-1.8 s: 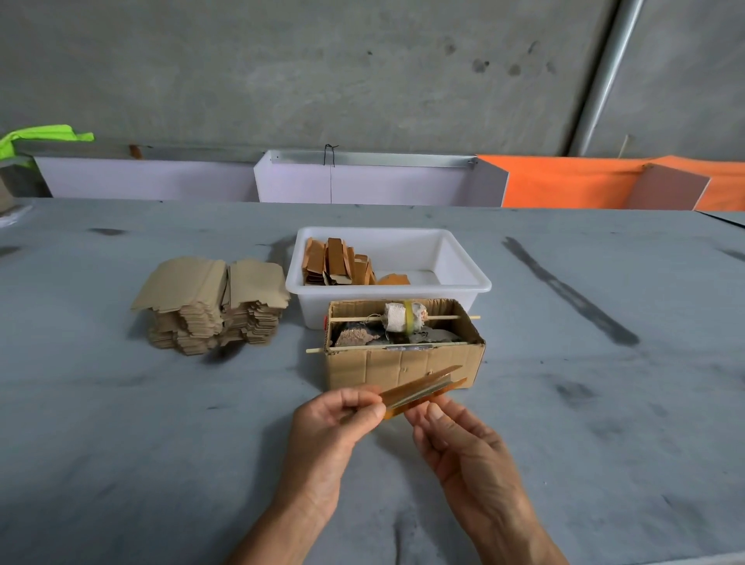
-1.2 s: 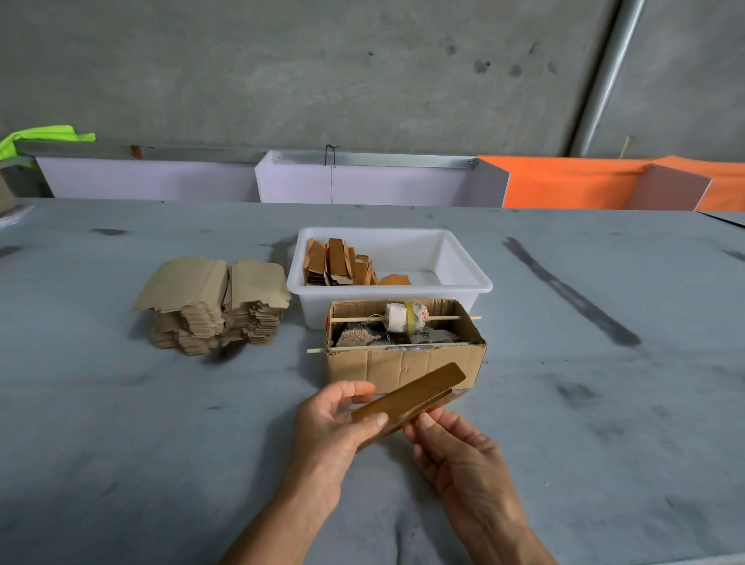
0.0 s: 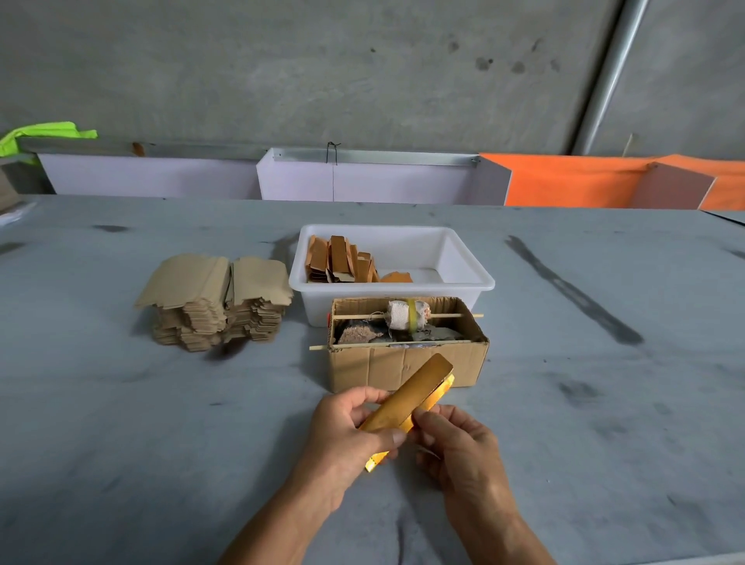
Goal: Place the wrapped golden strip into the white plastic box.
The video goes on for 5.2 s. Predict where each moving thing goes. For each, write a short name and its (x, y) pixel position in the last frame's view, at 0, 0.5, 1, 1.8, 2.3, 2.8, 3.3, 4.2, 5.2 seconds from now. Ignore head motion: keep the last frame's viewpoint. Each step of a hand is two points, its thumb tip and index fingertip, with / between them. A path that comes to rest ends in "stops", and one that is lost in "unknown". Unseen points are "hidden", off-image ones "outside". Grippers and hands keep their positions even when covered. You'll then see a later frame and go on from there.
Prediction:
gold foil cardstock sleeve: (407, 408) (412, 398) (397, 393) (388, 391) (389, 391) (389, 392) (389, 393) (389, 394) (395, 367)
left hand: (403, 440)/(398, 401) (397, 419)/(378, 397) (388, 399)/(382, 403) (391, 399)/(384, 400) (389, 398)/(385, 400) (389, 398)/(383, 401) (389, 398)/(382, 399) (389, 398)/(385, 396) (396, 371)/(392, 370)
right hand: (411, 412)/(419, 426) (428, 401)/(436, 407) (412, 407)/(420, 410) (448, 312)/(443, 312) (417, 330)/(431, 328) (416, 336)/(429, 323) (411, 333)/(425, 313) (417, 333)/(425, 322) (427, 338)/(434, 327)

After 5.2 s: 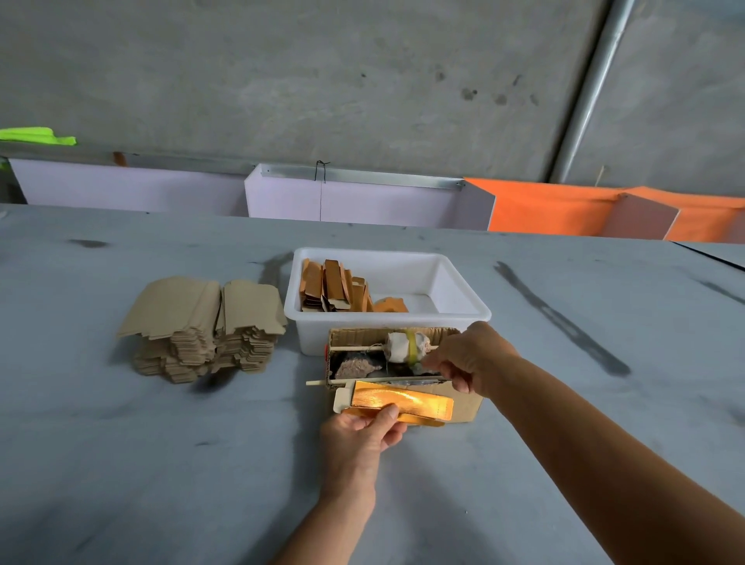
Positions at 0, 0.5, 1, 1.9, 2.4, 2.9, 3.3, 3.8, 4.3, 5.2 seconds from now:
left hand: (396, 408)/(392, 407) (396, 408)/(393, 409) (395, 410)/(391, 413) (398, 413)/(390, 414) (398, 413)/(392, 415) (398, 416)/(398, 419) (396, 417)/(399, 418) (397, 420)/(398, 425) (394, 418)/(400, 420) (402, 415)/(389, 422)
right hand: (428, 373)/(435, 362) (421, 395)/(440, 386) (415, 398)/(440, 386) (415, 398)/(434, 398) (422, 406)/(437, 405) (406, 438)/(420, 430) (401, 439)/(402, 427) (399, 441)/(399, 423) (394, 445)/(397, 423) (403, 437)/(447, 371)

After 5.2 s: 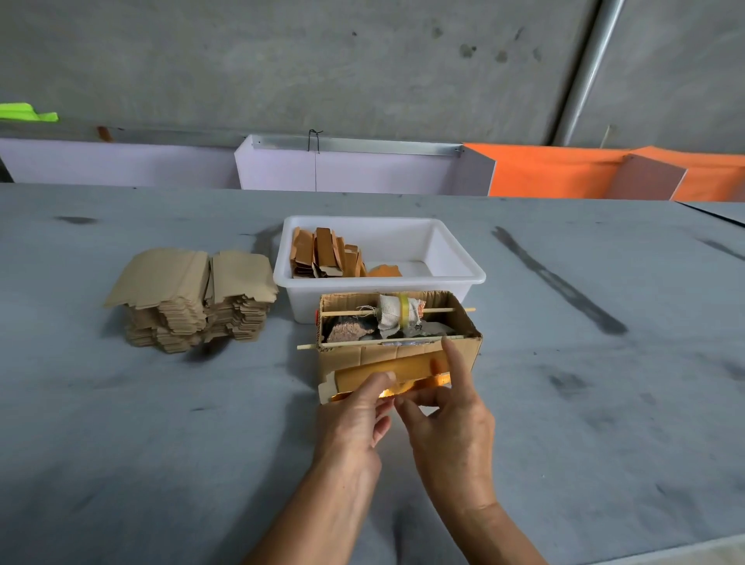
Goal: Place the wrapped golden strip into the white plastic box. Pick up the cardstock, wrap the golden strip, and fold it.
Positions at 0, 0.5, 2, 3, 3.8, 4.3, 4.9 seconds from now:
gold foil cardstock sleeve: (388, 376) (390, 380) (398, 384) (390, 360) (352, 242) (326, 228) (318, 239)
left hand: (394, 376)/(381, 383) (393, 377)/(373, 380) (398, 396)/(393, 393) (364, 383)/(354, 381) (339, 276)/(336, 265) (320, 241)/(319, 236) (315, 254)/(317, 247)
right hand: (394, 396)/(438, 331) (390, 403)/(449, 352) (393, 396)/(403, 390) (383, 368)/(389, 372) (356, 267)/(354, 267) (338, 234)/(338, 235) (335, 247)/(328, 251)

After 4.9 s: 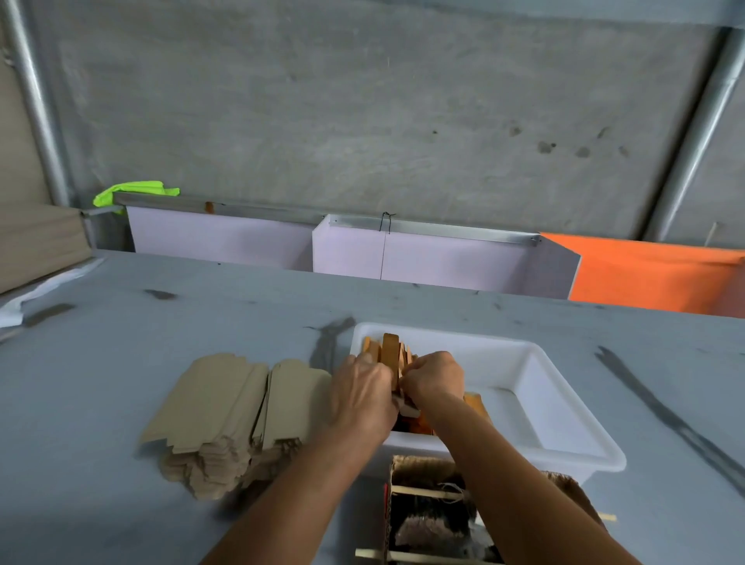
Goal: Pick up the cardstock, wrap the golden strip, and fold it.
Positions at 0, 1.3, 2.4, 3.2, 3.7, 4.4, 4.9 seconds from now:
gold foil cardstock with brown back: hidden (292, 398) (355, 435) outside outside outside outside
left hand: (387, 385)/(391, 376) (246, 439)/(259, 402) (310, 405)/(277, 375) outside outside outside outside
right hand: (412, 375)/(402, 378) (283, 433)/(292, 432) (402, 417)/(418, 465) outside outside outside outside

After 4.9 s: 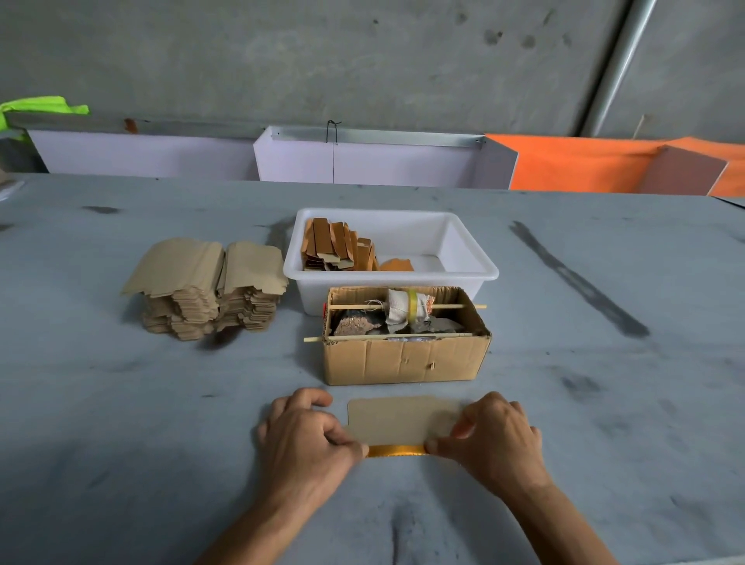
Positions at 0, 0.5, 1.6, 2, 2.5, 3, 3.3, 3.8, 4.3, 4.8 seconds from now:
gold foil cardstock with brown back: (400, 425) (399, 425) (400, 425) (400, 426) (402, 438) (400, 439) (401, 441) (381, 439) (382, 444) (387, 444)
left hand: (368, 440)/(351, 451) (362, 432)/(338, 446) (380, 464)/(380, 470) (351, 485)/(360, 473) (348, 441)/(360, 435) (392, 413)/(379, 388) (392, 425)/(381, 401) (360, 406)/(365, 402) (354, 409)/(368, 415) (360, 445)/(363, 439)
right hand: (420, 435)/(455, 441) (435, 429)/(442, 433) (438, 463)/(428, 469) (460, 485)/(443, 486) (425, 405)/(417, 383) (422, 412)/(412, 401) (421, 413)/(411, 388) (411, 401)/(397, 401) (414, 416)/(413, 426) (424, 447)/(409, 443)

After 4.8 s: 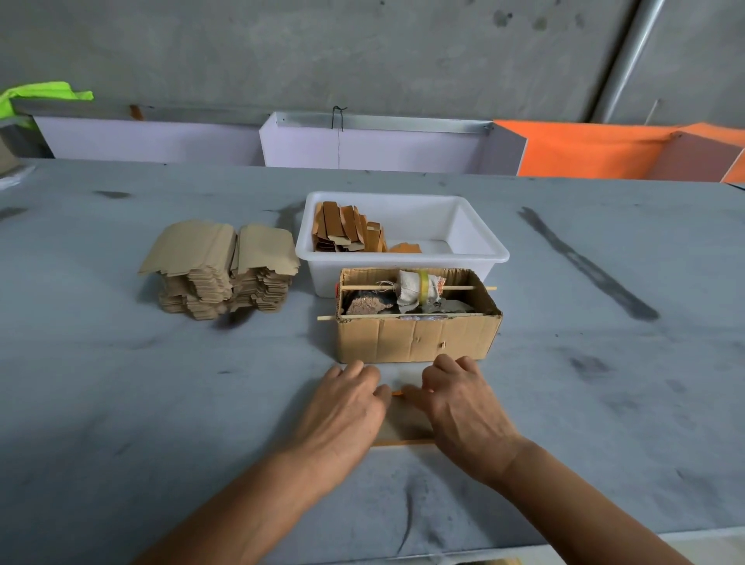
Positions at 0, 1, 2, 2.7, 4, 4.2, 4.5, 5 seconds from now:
gold foil cardstock with brown back: (399, 419) (383, 420) (396, 418) (390, 416) (429, 401) (440, 373) (422, 366) (414, 372)
left hand: (374, 419)/(376, 414) (316, 465)/(341, 440) (371, 429)/(361, 426) (359, 386)/(365, 385) (373, 381)/(386, 379) (385, 418)/(396, 364) (388, 372)/(389, 380) (389, 369)/(390, 383)
right hand: (436, 422)/(421, 419) (463, 412)/(437, 406) (420, 446)/(410, 409) (428, 431)/(425, 438) (452, 422)/(443, 407) (460, 396)/(449, 390) (451, 385)/(443, 392) (454, 377)/(445, 387)

